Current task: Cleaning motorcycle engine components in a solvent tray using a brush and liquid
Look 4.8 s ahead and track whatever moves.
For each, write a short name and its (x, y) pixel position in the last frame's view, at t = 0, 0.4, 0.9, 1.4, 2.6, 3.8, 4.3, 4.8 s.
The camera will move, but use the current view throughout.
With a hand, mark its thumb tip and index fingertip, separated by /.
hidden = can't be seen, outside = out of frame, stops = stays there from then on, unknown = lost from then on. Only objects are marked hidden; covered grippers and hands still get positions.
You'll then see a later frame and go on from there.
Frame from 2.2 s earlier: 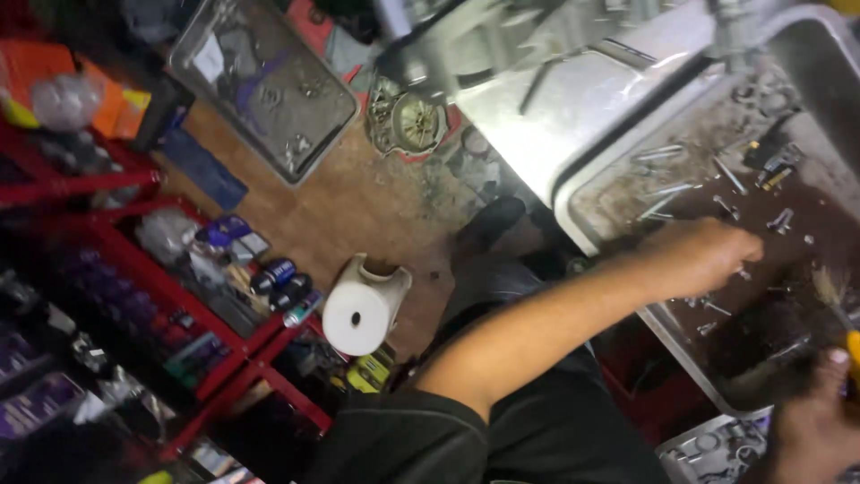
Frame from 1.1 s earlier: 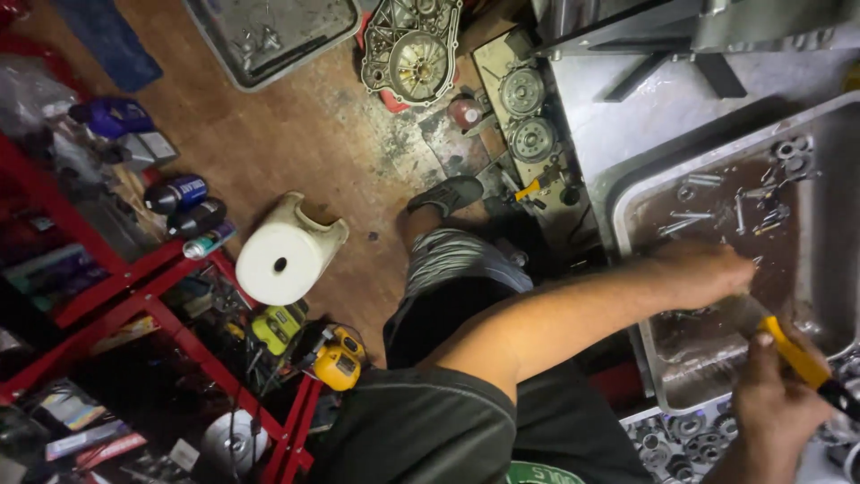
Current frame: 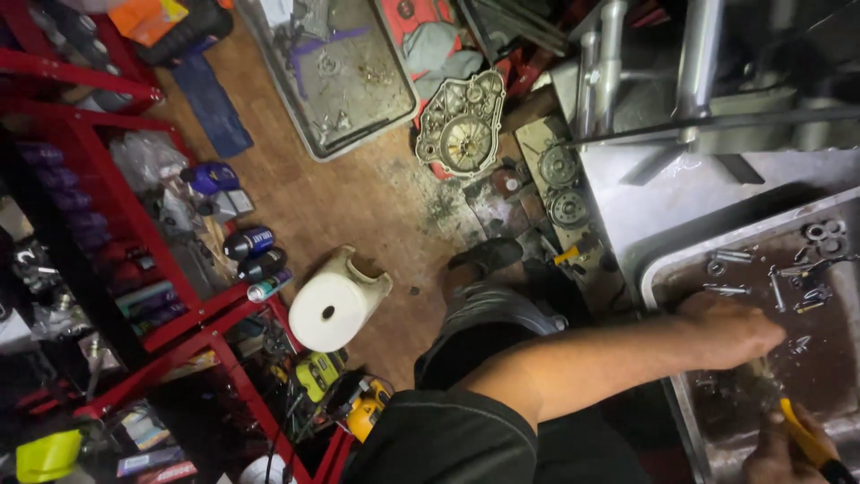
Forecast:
yellow-handled paintbrush: (793, 419) (799, 408) (796, 402) (750, 397) (738, 454) (764, 439) (754, 413) (730, 414)
left hand: (762, 355)/(749, 353) (749, 348)/(743, 352) (765, 340)/(772, 337) (727, 316)/(731, 319) (737, 287)/(728, 292) (784, 368)/(733, 376) (703, 335)/(699, 333) (669, 299)/(676, 303)
right hand: (772, 412)/(796, 407) (785, 406)/(807, 398) (784, 400)/(802, 391) (743, 400)/(767, 399) (747, 442)/(774, 452) (770, 434)/(788, 428) (761, 418)/(769, 407) (732, 419)/(762, 414)

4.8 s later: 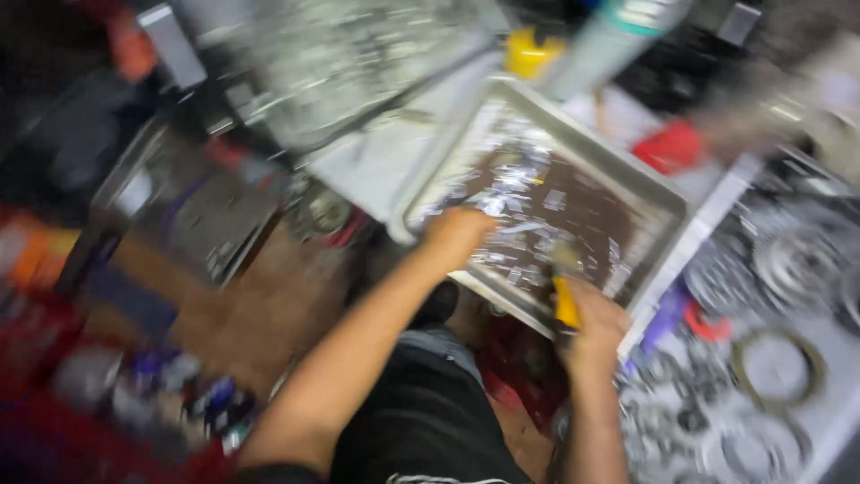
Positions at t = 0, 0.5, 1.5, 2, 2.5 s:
small metal bolt: hidden hidden hidden (333, 360) (353, 355)
left hand: (483, 235)/(491, 234) (475, 206)/(475, 199) (405, 326)/(405, 318) (337, 363)/(336, 350) (353, 358)/(354, 344)
right hand: (554, 296)/(563, 277) outside outside outside outside/(450, 475)

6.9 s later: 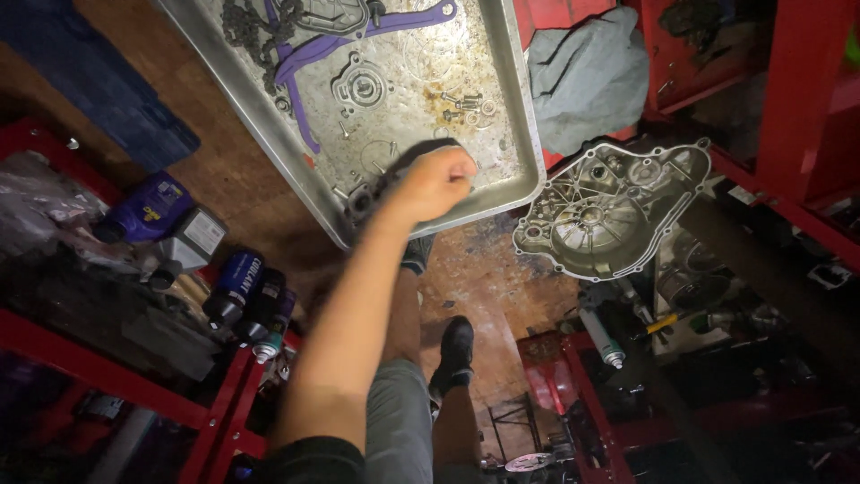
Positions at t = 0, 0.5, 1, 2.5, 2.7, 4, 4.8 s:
left hand: (465, 182)/(472, 170) (487, 179)/(481, 180) (509, 381)/(507, 364) outside outside outside outside

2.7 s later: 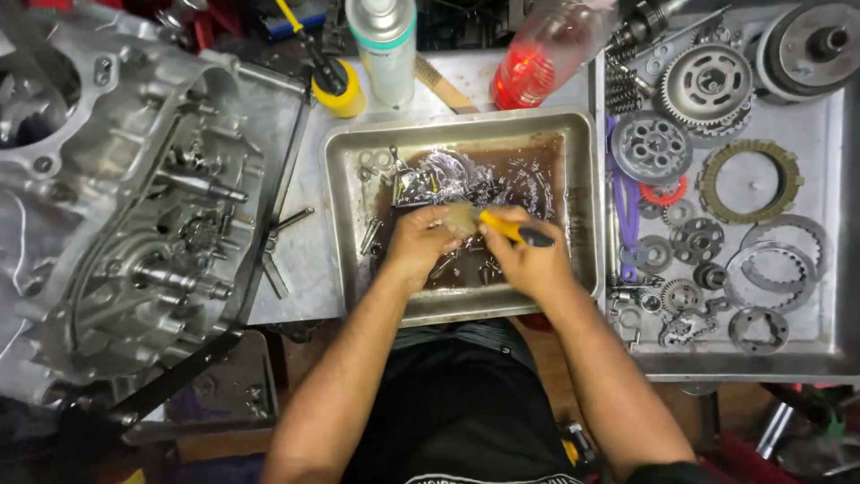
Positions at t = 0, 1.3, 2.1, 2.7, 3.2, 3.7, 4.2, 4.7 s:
yellow-handled paintbrush: (494, 225) (481, 248) (474, 254) (490, 248) (508, 243) (523, 232) (480, 257) (477, 259)
left hand: (460, 235)/(457, 212) (465, 240)/(459, 220) (453, 215)/(452, 212) (463, 247)/(458, 222) (457, 248)/(456, 219) (458, 247)/(458, 228) (475, 258)/(470, 234) (454, 238)/(460, 218)
right hand: (473, 243)/(481, 244) (482, 247)/(492, 242) (466, 249)/(480, 245) (485, 248)/(489, 244) (495, 247)/(505, 240) (511, 231)/(517, 230) (483, 257)/(492, 254) (482, 260)/(492, 254)

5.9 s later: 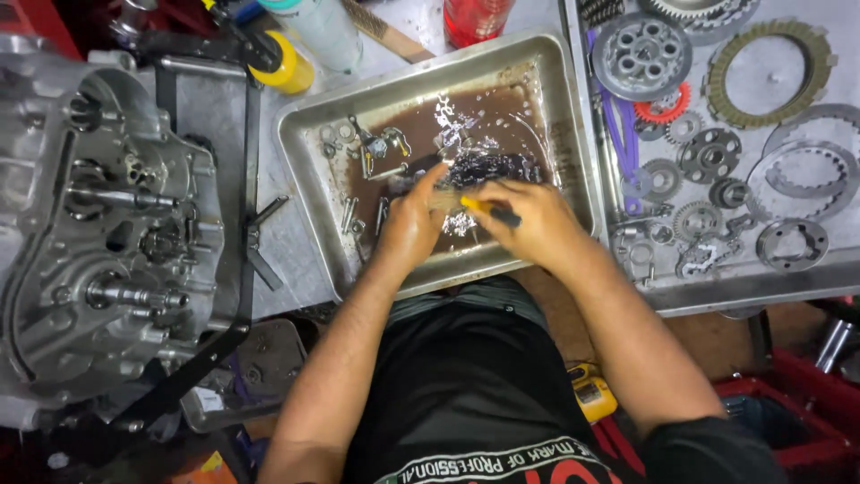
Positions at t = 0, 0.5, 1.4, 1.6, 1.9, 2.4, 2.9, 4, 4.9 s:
yellow-handled paintbrush: (473, 204) (475, 208) (475, 211) (492, 210) (487, 250) (491, 232) stops
clear plastic bottle of red liquid: (476, 19) (476, 19) (476, 19) (476, 19) (476, 19) (476, 19) (476, 19) (602, 195) (636, 238)
small silver metal pin: hidden hidden (419, 196) (414, 194) (423, 195) hidden hidden (435, 201) (469, 208)
left hand: (442, 215)/(449, 164) (436, 183)/(425, 164) (424, 173)/(417, 167) (420, 176)/(412, 165) (430, 195)/(425, 170) (428, 189)/(433, 184) (425, 203)/(423, 188) (432, 194)/(440, 178) (466, 197)/(481, 182)
right hand: (465, 223)/(470, 219) (464, 206)/(467, 203) (463, 214)/(464, 212) (477, 213)/(481, 209) (495, 251)/(490, 233) (776, 338)/(791, 328) (753, 277)/(806, 241) (588, 208)/(524, 156) (622, 254)/(572, 189)

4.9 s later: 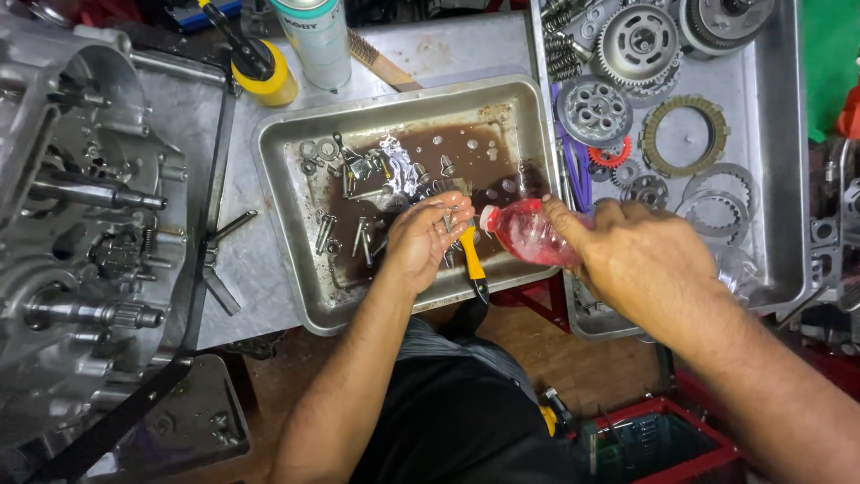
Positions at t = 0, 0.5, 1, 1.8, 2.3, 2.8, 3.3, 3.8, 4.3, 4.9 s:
clear plastic bottle of red liquid: (605, 247) (598, 252) (599, 257) (602, 259) (604, 261) (595, 242) (567, 109) (501, 3) (481, 36) (481, 36)
small silver metal pin: (447, 221) (440, 219) (439, 209) (435, 215) (441, 218) (429, 200) (406, 186) (401, 193) (396, 202) (372, 226)
left hand: (446, 209)/(460, 196) (440, 207)/(452, 195) (450, 210)/(449, 194) (446, 199)/(448, 205) (444, 210)/(457, 193) (444, 202)/(443, 188) (406, 188)/(418, 160) (401, 196)/(400, 175) (406, 205)/(402, 183) (380, 225)/(371, 211)
right hand: (596, 260)/(553, 201) (587, 260)/(540, 208) (585, 262)/(543, 209) (584, 269)/(545, 212) (599, 267)/(544, 209) (594, 246)/(552, 198) (539, 149)/(590, 74) (471, 31)/outside (496, 84)/outside (759, 353)/(809, 361)

